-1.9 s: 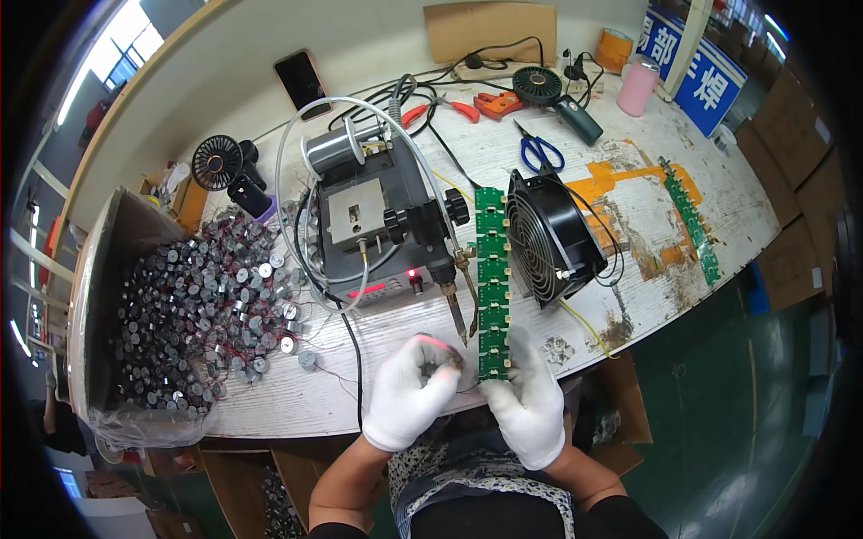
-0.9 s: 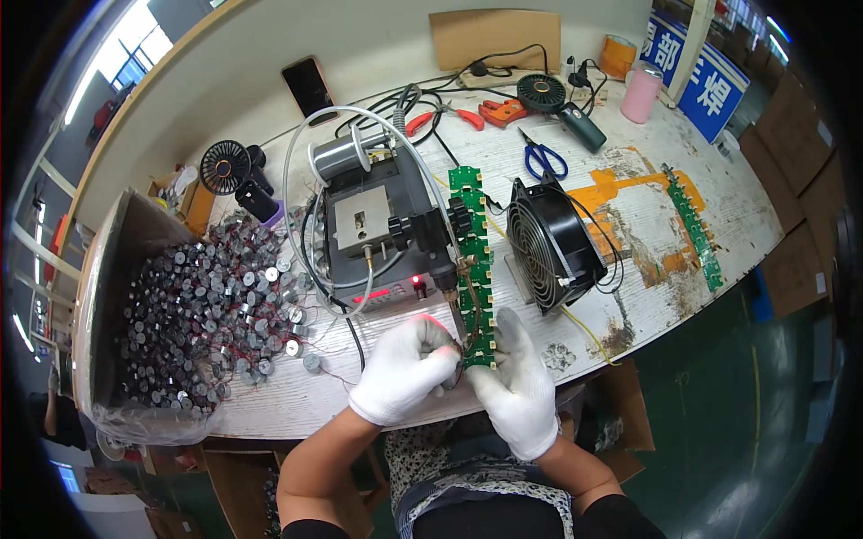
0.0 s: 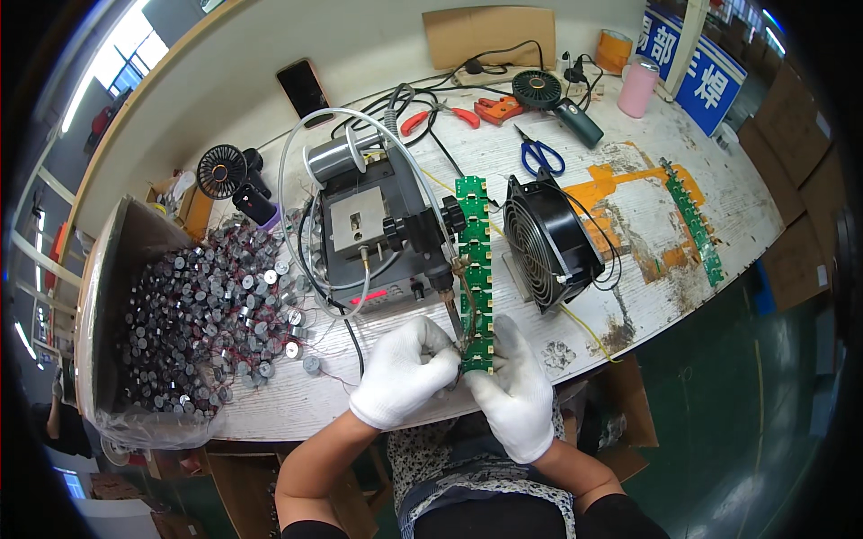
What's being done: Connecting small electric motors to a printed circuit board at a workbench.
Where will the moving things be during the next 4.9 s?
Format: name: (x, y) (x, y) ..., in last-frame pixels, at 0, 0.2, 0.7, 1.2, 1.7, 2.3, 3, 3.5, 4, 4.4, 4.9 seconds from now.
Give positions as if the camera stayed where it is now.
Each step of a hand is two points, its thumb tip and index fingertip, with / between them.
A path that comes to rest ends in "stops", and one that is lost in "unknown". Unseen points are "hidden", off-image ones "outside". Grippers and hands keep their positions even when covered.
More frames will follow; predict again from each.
green circuit board strip: (476, 274) (476, 272) (478, 271) (477, 281) (477, 280) (475, 286) (468, 313) (474, 292) (476, 275) (479, 274) (474, 290)

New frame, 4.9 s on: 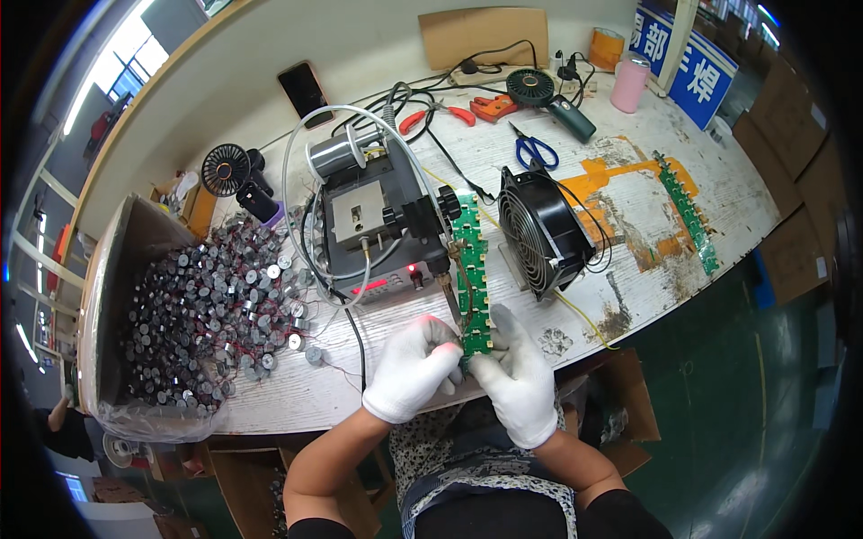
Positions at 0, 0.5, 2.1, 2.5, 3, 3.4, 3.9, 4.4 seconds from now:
green circuit board strip: (472, 279) (480, 323) (466, 320) (471, 319) (486, 320) (471, 317) (470, 314) (483, 317)
small silver motor with wires: (314, 356) hidden hidden (419, 363) hidden hidden hidden hidden
left hand: (454, 348)/(453, 348) (333, 368)/(329, 353) (424, 383)/(429, 369) (457, 393)/(460, 383) (412, 364)/(410, 356) (456, 377)/(450, 371) (457, 371)/(450, 368) (459, 373)/(456, 366)
right hand: (477, 357)/(494, 305) (497, 384)/(498, 352) (484, 392)/(482, 383) (489, 395)/(488, 383) (497, 386)/(498, 358) (485, 387)/(484, 355) (482, 390)/(478, 362) (492, 390)/(502, 349)

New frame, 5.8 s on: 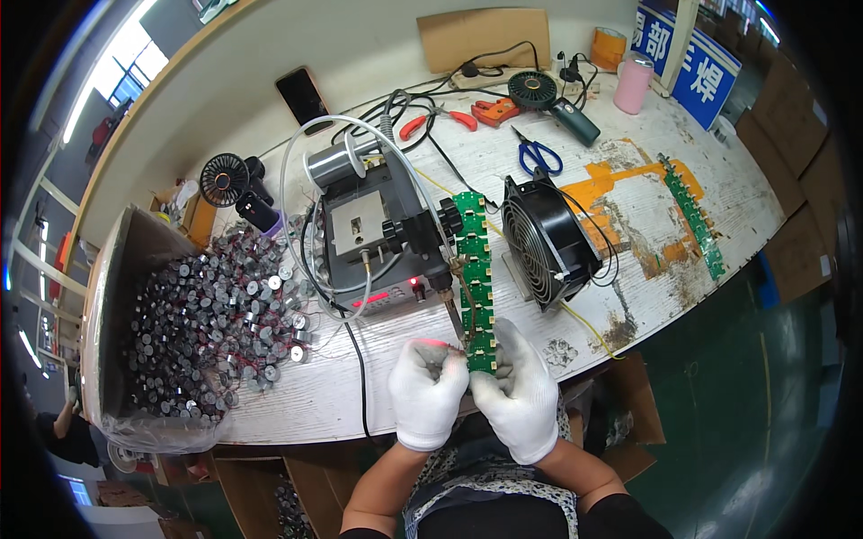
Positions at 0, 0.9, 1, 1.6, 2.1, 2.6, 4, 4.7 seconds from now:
green circuit board strip: (476, 284) (472, 289) (474, 291) (471, 304) (472, 293) (475, 294) (469, 307) (467, 304)
left hand: (457, 352)/(448, 353) (455, 355)/(445, 358) (454, 357)/(446, 358) (452, 361)/(457, 369) (452, 349)/(456, 356) (452, 353)/(455, 356) (450, 354)/(453, 359) (449, 361)/(451, 363)
right hand: (478, 371)/(501, 319) (478, 375)/(497, 324) (478, 378)/(497, 327) (475, 392)/(493, 340) (480, 379)/(498, 327) (475, 385)/(494, 333) (477, 384)/(488, 337) (471, 389)/(484, 342)

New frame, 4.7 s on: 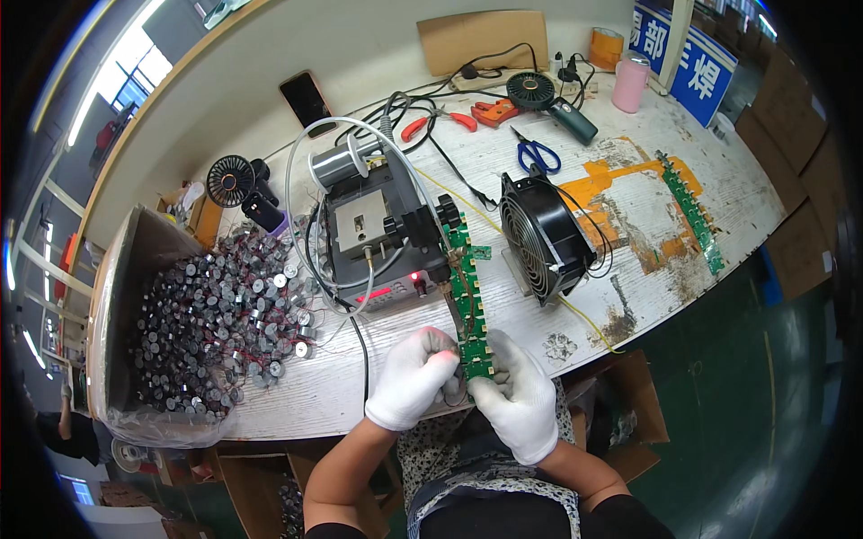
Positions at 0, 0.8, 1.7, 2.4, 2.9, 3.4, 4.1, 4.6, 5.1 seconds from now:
green circuit board strip: (468, 299) (472, 293) (472, 300) (472, 295) (473, 289) (472, 297) (483, 338) stops
left hand: (450, 355)/(452, 358) (454, 348)/(454, 349) (454, 350)/(454, 355) (454, 351)/(455, 353) (455, 345)/(457, 348) (457, 348)/(455, 351) (453, 374)/(454, 372) (330, 353)/(328, 344) (335, 368)/(329, 353)
right hand: (471, 383)/(485, 337) (478, 378)/(493, 331) (479, 380)/(495, 330) (477, 380)/(498, 323) (477, 377)/(498, 318) (475, 379)/(497, 323) (496, 381)/(509, 322) (503, 383)/(507, 328) (501, 382)/(506, 330)

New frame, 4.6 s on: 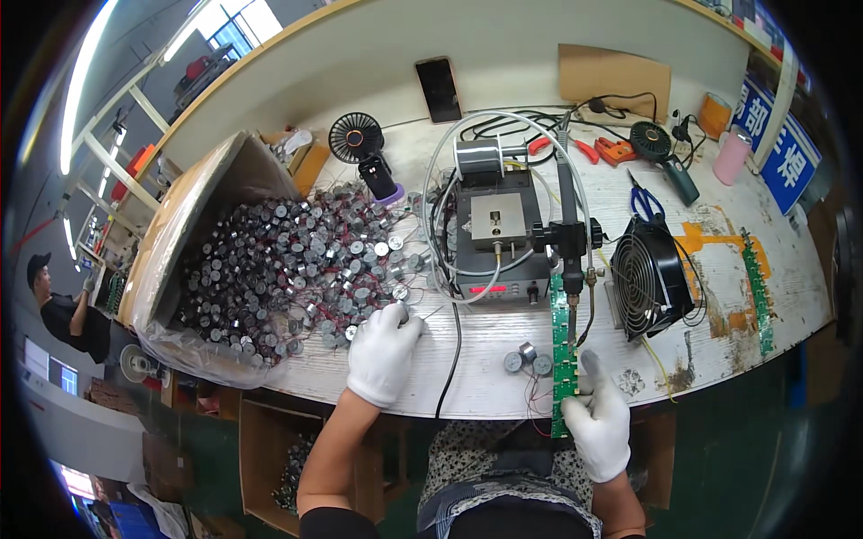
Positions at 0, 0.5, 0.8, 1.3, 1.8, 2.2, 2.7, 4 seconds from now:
small silver motor with wires: hidden (423, 338) (425, 338) (414, 349) (528, 416) (515, 394) (497, 366) hidden
left hand: (413, 333)/(414, 324) (420, 348)/(421, 332) (409, 348)/(419, 325) (418, 352)/(411, 337) (530, 422)/(530, 393) (482, 382)/(492, 368) (537, 404)/(543, 392) (540, 376)/(536, 374)
right hand: (572, 403)/(588, 353) (571, 402)/(587, 355) (572, 402)/(579, 366) (555, 410)/(556, 398) (549, 411)/(550, 395) (552, 408)/(553, 403) (553, 407)/(557, 395) (557, 402)/(590, 353)

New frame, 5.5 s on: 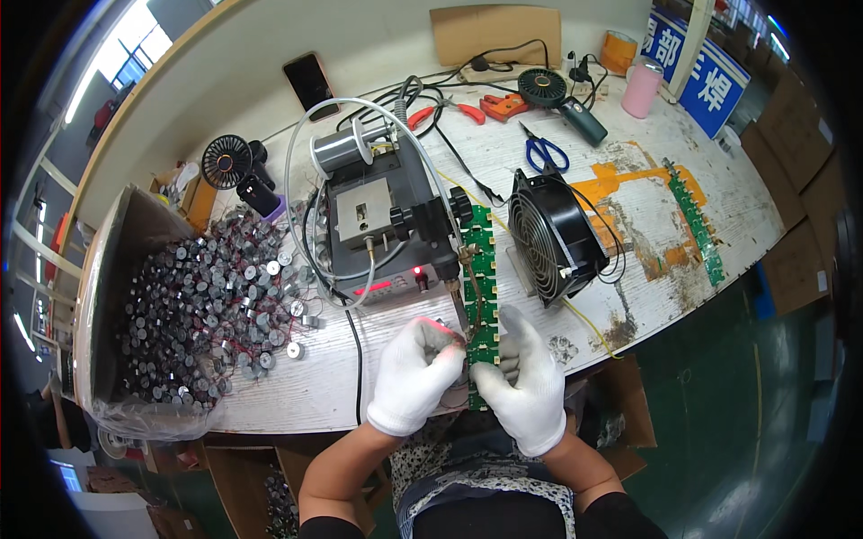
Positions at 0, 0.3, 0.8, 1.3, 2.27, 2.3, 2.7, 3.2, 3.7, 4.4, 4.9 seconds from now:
green circuit board strip: (481, 309) (481, 310) (479, 325) (480, 322) (481, 318) (481, 318) (477, 327) (477, 324) stops
right hand: (479, 366)/(503, 307) (478, 366)/(502, 307) (477, 380)/(502, 319) (476, 379)/(502, 320) (476, 380)/(500, 325) (477, 380)/(501, 325) (478, 380)/(499, 322) stops

